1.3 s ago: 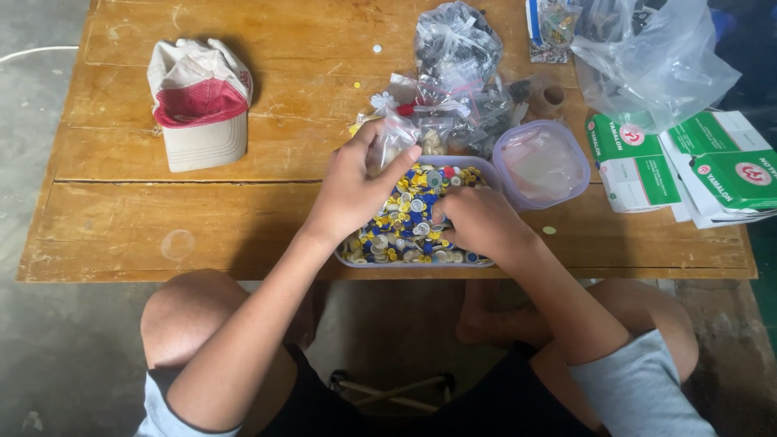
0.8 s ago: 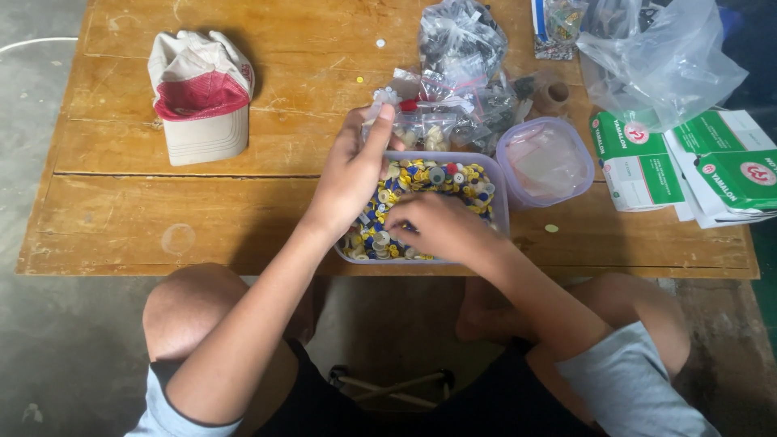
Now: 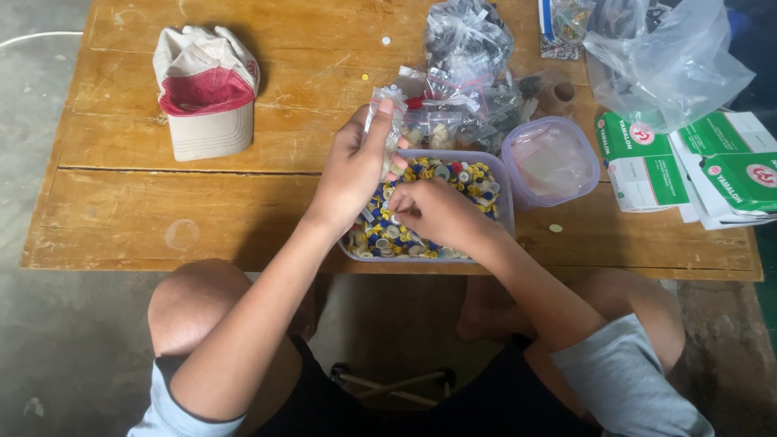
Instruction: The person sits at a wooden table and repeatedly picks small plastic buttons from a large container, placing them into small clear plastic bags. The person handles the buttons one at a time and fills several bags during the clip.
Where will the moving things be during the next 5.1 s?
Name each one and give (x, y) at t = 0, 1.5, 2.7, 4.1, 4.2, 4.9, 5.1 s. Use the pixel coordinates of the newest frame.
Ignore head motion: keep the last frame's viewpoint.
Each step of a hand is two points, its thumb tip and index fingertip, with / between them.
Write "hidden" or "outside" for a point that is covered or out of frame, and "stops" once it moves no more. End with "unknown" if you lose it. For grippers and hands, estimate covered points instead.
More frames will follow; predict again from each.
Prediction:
small clear zip bag with white buttons: (386, 136) (386, 134) (423, 154) (418, 162) (419, 162) (423, 172) (423, 173)
small cream button: hidden hidden (462, 141) (455, 158) (452, 158) hidden hidden
left hand: (388, 100)/(404, 125) (403, 118)/(405, 122) (446, 144)/(449, 138) (444, 173)/(446, 147) (445, 174)/(448, 148) (454, 183)/(453, 159) (455, 183)/(454, 163)
right hand: (398, 217)/(390, 212) (369, 227)/(366, 228) (478, 142)/(468, 129) (463, 155)/(448, 144) (463, 155)/(448, 144) (457, 160)/(456, 145) (455, 161)/(454, 148)

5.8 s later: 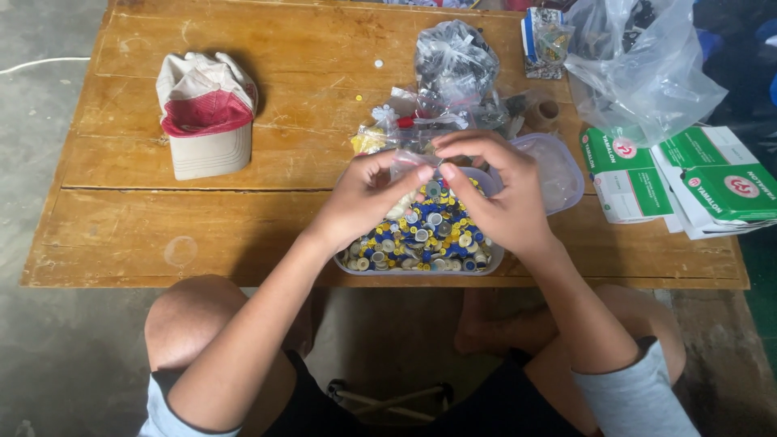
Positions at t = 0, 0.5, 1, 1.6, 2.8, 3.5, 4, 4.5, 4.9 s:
small clear zip bag with white buttons: (410, 171) (369, 151) (353, 144) (351, 145) (360, 141) (375, 148) (375, 149) (369, 144) (382, 151)
left hand: (432, 169)/(436, 170) (408, 138)/(378, 135) (381, 105)/(352, 118) (333, 110)/(367, 131) (350, 117)/(377, 139) (395, 147)/(385, 148) (385, 130)/(396, 143) (396, 131)/(371, 125) (400, 146)/(388, 138)
right hand: (445, 162)/(437, 152) (435, 227)/(451, 216) (402, 220)/(391, 207) (375, 224)/(372, 206) (427, 220)/(422, 210) (439, 208)/(469, 196) (398, 213)/(404, 194) (421, 221)/(423, 204) (409, 235)/(407, 223)

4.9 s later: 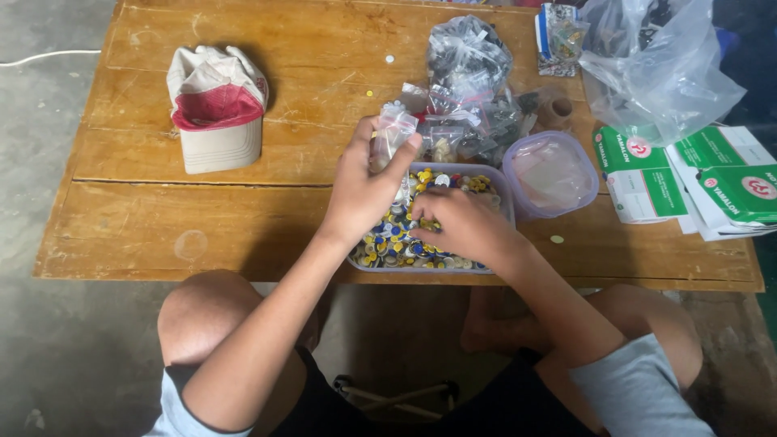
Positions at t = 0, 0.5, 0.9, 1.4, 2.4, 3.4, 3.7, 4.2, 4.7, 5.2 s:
small clear zip bag with white buttons: (393, 146) (400, 146) (407, 163) (418, 172) (381, 141) (383, 141) (383, 142) (384, 143) (386, 140) (392, 155)
small white button: hidden (438, 209) (437, 166) hidden hidden hidden hidden hidden hidden hidden
left hand: (413, 141)/(400, 133) (420, 149)/(408, 134) (426, 172)/(421, 149) (437, 182)/(431, 147) (400, 130)/(392, 121) (384, 123)/(404, 138) (387, 125)/(407, 146) (389, 123)/(409, 141) (391, 124)/(410, 147) (416, 164)/(410, 149)
right hand: (418, 231)/(416, 219) (429, 213)/(423, 211) (445, 167)/(436, 163) (447, 157)/(434, 149) (412, 210)/(406, 202) (420, 206)/(411, 198) (419, 204)/(417, 207) (420, 194)/(412, 191) (406, 193)/(399, 186) (424, 184)/(420, 169)

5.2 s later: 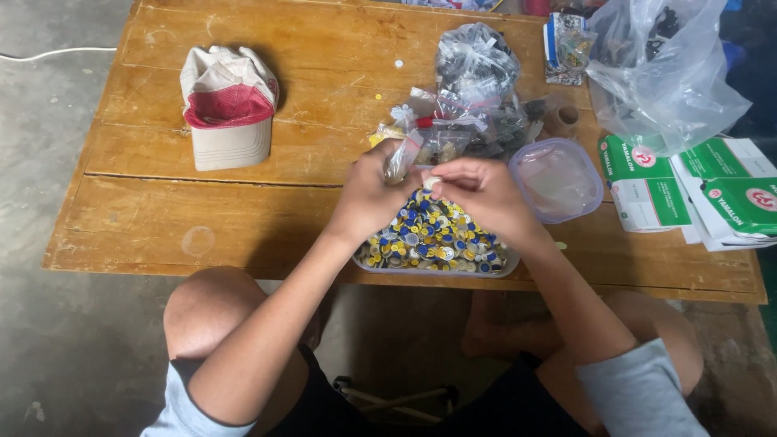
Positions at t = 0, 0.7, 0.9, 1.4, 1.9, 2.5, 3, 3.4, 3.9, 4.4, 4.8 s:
small clear zip bag with white buttons: (402, 159) (410, 161) (408, 160) (412, 160) (428, 162) (429, 170) (431, 173) (434, 177) (432, 172) (416, 151) (409, 154)
round off-white button: (432, 182) (440, 172) (442, 168) (443, 167) (462, 146) (447, 162) (448, 160) hidden hidden hidden hidden
left hand: (426, 169)/(420, 153) (430, 176)/(433, 155) (432, 171)/(433, 149) (433, 168)/(436, 145) (450, 146)/(452, 149) (440, 146)/(446, 161) (441, 149)/(445, 169) (442, 157)/(447, 169) (456, 174)/(455, 164) (435, 161)/(425, 146) (430, 159)/(410, 144)
right hand: (432, 188)/(429, 173) (442, 184)/(436, 161) (446, 181)/(443, 158) (447, 175)/(441, 154) (463, 157)/(456, 138) (458, 163)/(441, 150) (454, 164)/(442, 156) (448, 170)/(440, 178) (457, 159)/(448, 158) (409, 224)/(397, 202) (417, 235)/(409, 222)

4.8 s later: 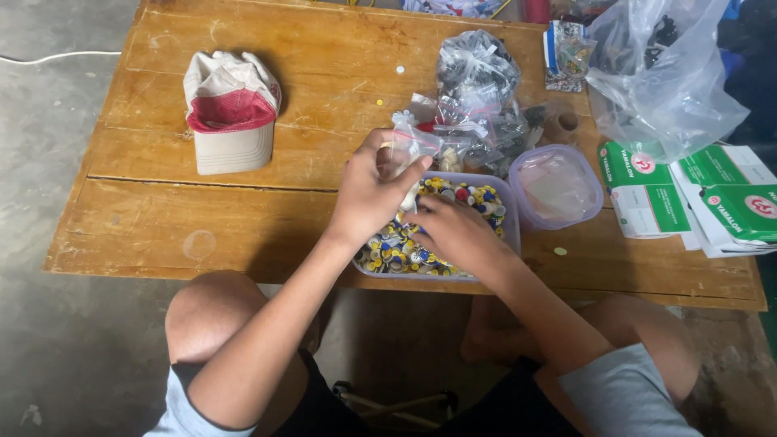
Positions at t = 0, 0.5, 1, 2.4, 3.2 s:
small clear zip bag with white buttons: (408, 158) (412, 157) (413, 157) (416, 180) (411, 160)
left hand: (429, 163)/(409, 148) (426, 163)/(414, 150) (427, 168)/(419, 154) (434, 186)/(431, 173) (424, 175)/(421, 168)
right hand: (416, 238)/(408, 225) (434, 226)/(427, 214) (439, 214)/(430, 207) (432, 174)/(434, 176) (429, 234)/(448, 201)

